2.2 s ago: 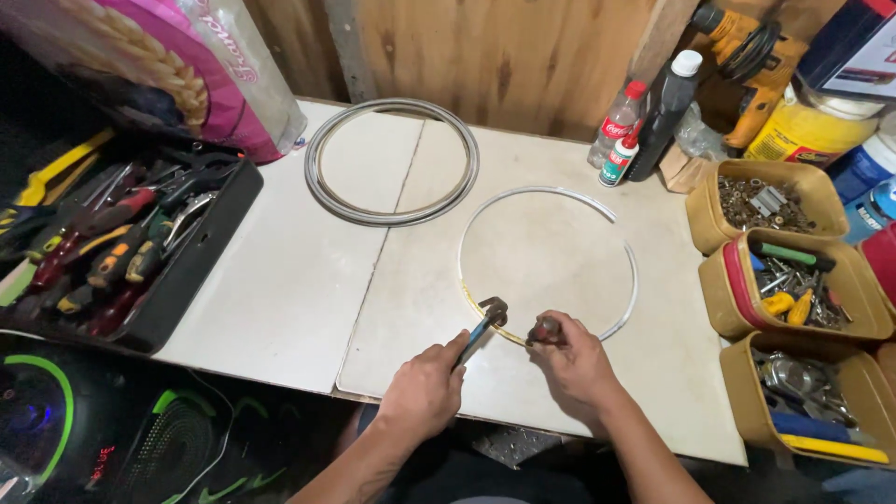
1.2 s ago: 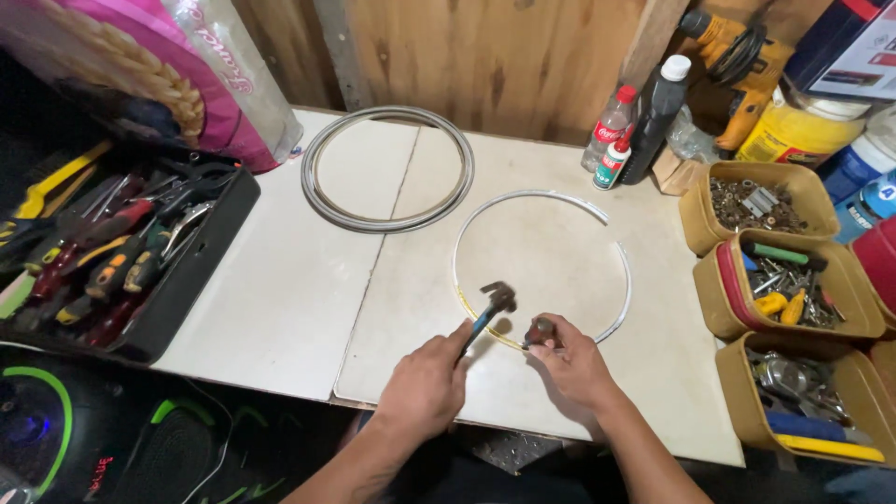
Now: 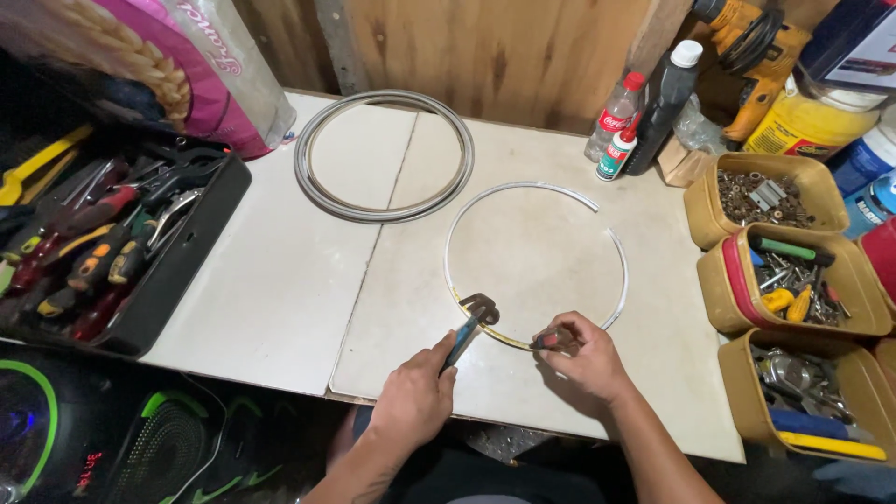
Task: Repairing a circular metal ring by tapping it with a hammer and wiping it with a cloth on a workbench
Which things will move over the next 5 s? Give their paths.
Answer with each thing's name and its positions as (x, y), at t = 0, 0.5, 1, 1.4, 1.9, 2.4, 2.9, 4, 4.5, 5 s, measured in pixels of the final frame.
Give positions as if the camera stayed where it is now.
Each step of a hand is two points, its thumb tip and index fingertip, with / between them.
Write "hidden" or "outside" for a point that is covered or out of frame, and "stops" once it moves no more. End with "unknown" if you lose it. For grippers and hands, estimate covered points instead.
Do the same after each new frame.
claw hammer with blue handle: (462, 337) (463, 338) (469, 336) (528, 371) (528, 372) (460, 325) (456, 339) (419, 351) (420, 353) (489, 375)
thin split metal ring with yellow patch: (536, 266) (539, 265) (544, 265) (546, 264) (548, 262) (545, 263) (554, 283) (507, 270) stops
red and black screwdriver: (549, 340) (548, 344) (547, 353) (541, 349) (542, 345) (543, 321) (577, 327) (540, 348) (531, 359) (533, 364)
left hand: (451, 372)/(451, 332) (451, 373)/(452, 333) (458, 372)/(461, 330) (483, 417)/(523, 366) (476, 413)/(512, 367) (448, 357)/(450, 319) (444, 372)/(445, 334) (415, 390)/(409, 352) (414, 390)/(409, 350) (457, 416)/(475, 374)
right hand: (542, 355)/(548, 334) (540, 356)/(550, 336) (535, 361)/(535, 341) (533, 367)/(538, 343) (540, 365)/(535, 340) (536, 338)/(539, 323) (567, 339)/(573, 317) (529, 362)/(533, 343) (522, 370)/(523, 352) (528, 369)/(521, 360)

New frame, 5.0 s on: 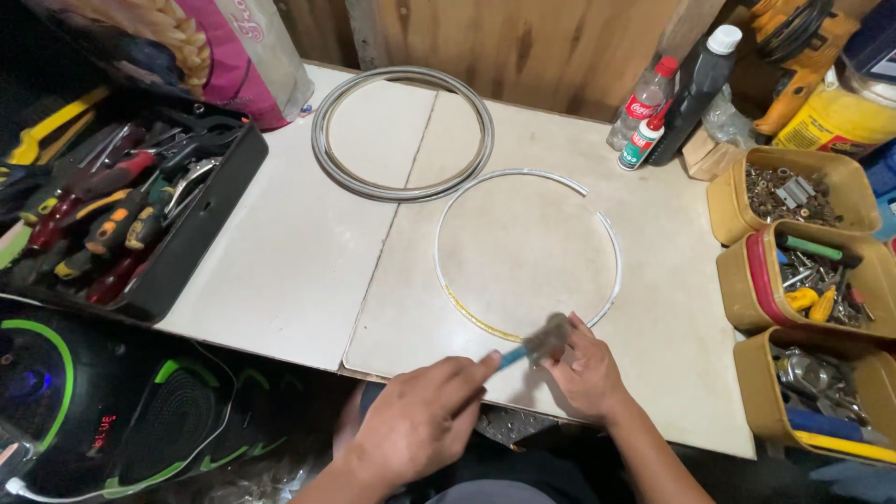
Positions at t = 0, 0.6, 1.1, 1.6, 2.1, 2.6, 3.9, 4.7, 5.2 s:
claw hammer with blue handle: (510, 358) (521, 364) (516, 358) (535, 368) (537, 386) (471, 320) (455, 350) stops
red and black screwdriver: (547, 351) (544, 346) (544, 351) (540, 346) (544, 344) (563, 334) (582, 348) (577, 351) (576, 353)
left hand: (474, 397)/(495, 356) (481, 403)/(511, 363) (477, 392)/(503, 355) (485, 417)/(522, 369) (487, 419)/(520, 376) (453, 359)/(463, 317) (444, 385)/(445, 347) stops
right hand: (542, 356)/(535, 346) (536, 354)/(536, 355) (541, 353)/(535, 354) (541, 358)/(531, 349) (538, 357)/(538, 333) (557, 348)/(559, 324) (572, 359)/(576, 339) (574, 361)/(568, 343) (574, 365)/(568, 347)

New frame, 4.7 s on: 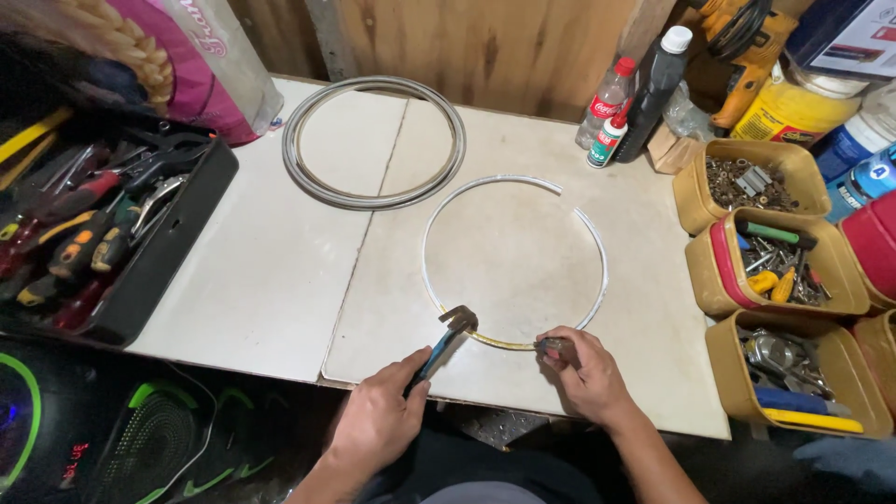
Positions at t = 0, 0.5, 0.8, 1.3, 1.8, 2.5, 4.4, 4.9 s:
claw hammer with blue handle: (437, 351) (436, 353) (444, 350) (549, 375) (499, 325) (396, 329) (367, 314) (367, 314)
red and black screwdriver: (554, 347) (554, 349) (552, 351) (549, 351) (553, 336) (573, 331) hidden hidden
left hand: (424, 386)/(426, 349) (425, 387)/(426, 349) (431, 384)/(432, 349) (504, 418)/(541, 372) (476, 366)/(488, 323) (394, 365)/(386, 332) (321, 340)/(303, 323) (322, 339)/(303, 322)
right hand: (552, 357)/(546, 340) (552, 361)/(546, 343) (553, 361)/(543, 344) (550, 360)/(547, 338) (550, 348)/(548, 327) (568, 343)/(574, 323) unknown

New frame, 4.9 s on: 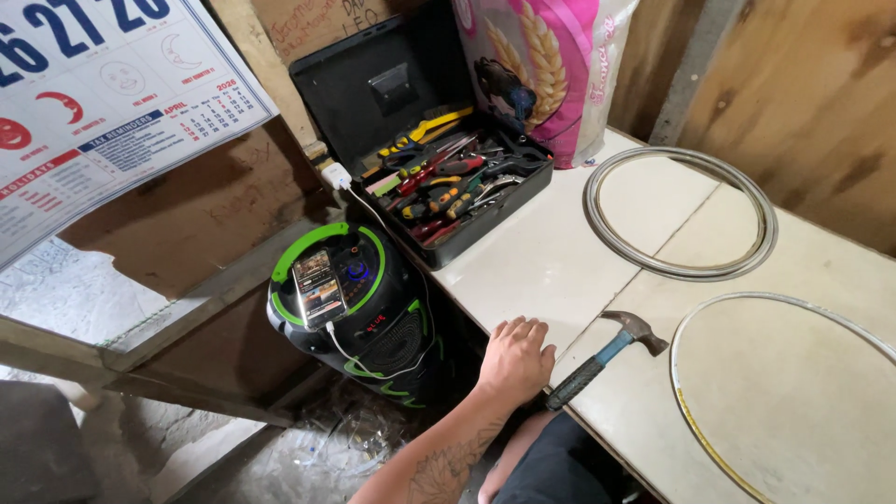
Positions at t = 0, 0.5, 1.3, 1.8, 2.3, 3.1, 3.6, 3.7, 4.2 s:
claw hammer with blue handle: (606, 356) (606, 356) (606, 356) (606, 356) (606, 356) (606, 356) (613, 346) (612, 346) (754, 400)
thin split metal ring with yellow patch: (791, 405) (791, 405) (824, 381) (816, 373) (857, 406) stops
red and black screwdriver: hidden outside outside (863, 491) (837, 484) (825, 477) (823, 479) stops
left hand: (556, 348)/(547, 326) (572, 354)/(560, 334) (750, 444)/(739, 432) (707, 428)/(717, 401) (720, 415)/(718, 386) (649, 377)/(650, 336) (603, 372)/(608, 334) (598, 370)/(606, 335) (723, 427)/(753, 386)

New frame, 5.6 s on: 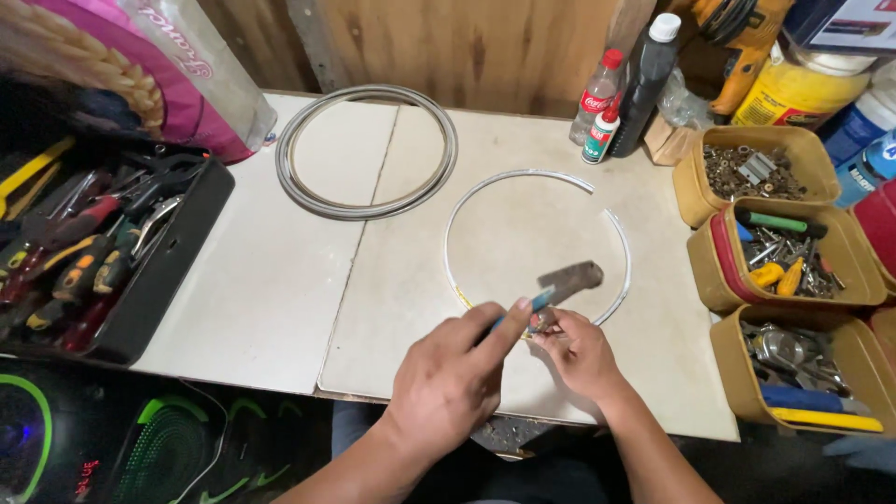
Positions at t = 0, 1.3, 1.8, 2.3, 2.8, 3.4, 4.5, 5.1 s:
claw hammer with blue handle: (539, 301) (487, 320) (459, 327) (461, 328) (461, 328) (459, 330) (420, 326) (310, 327)
red and black screwdriver: (542, 321) (541, 323) (542, 310) (534, 306) (556, 317) (556, 333) (594, 343) (577, 333)
left hand: (483, 360)/(524, 310) (463, 364)/(478, 315) (441, 366)/(450, 324) (438, 372)/(452, 326) (441, 371)/(450, 326) (440, 370)/(450, 327) (415, 357)/(409, 314) (503, 385)/(514, 355)
right hand: (538, 336)/(534, 325) (536, 336)/(533, 316) (538, 316)/(537, 312) (530, 308)/(534, 314) (550, 316)/(550, 319) (549, 343)/(546, 329) (587, 355)/(591, 350) (568, 337)/(571, 336)

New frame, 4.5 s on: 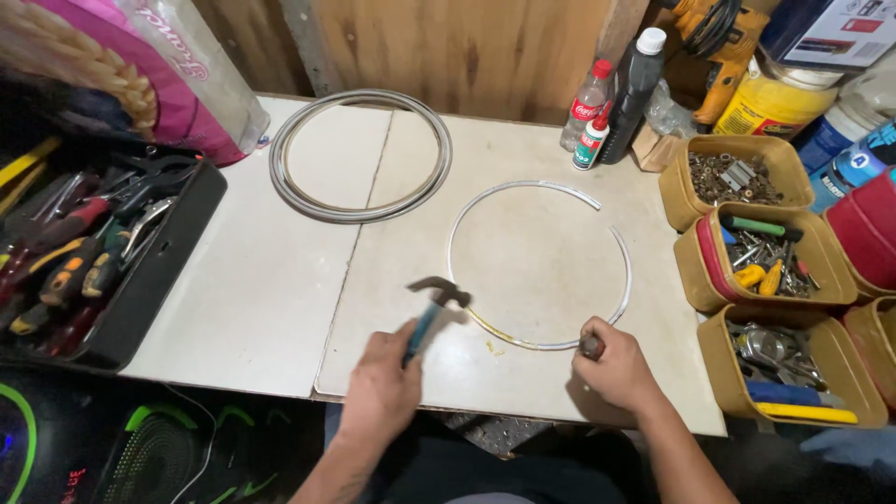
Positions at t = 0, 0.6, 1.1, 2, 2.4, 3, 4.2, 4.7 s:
claw hammer with blue handle: (421, 329) (309, 331) stops
red and black screwdriver: (589, 344) (574, 335) (607, 345) hidden hidden (577, 316) (551, 337) (553, 340)
dirty beige cloth: hidden hidden hidden outside (837, 330) (583, 375) hidden outside
left hand: (416, 359)/(410, 317) (502, 387)/(513, 357) (351, 453)/(347, 444) (396, 410)/(391, 382) (640, 448)/(630, 374) (654, 424)/(670, 381) unknown
right hand: (583, 356)/(587, 351) (565, 339)/(567, 338) (589, 344)/(591, 329) unknown

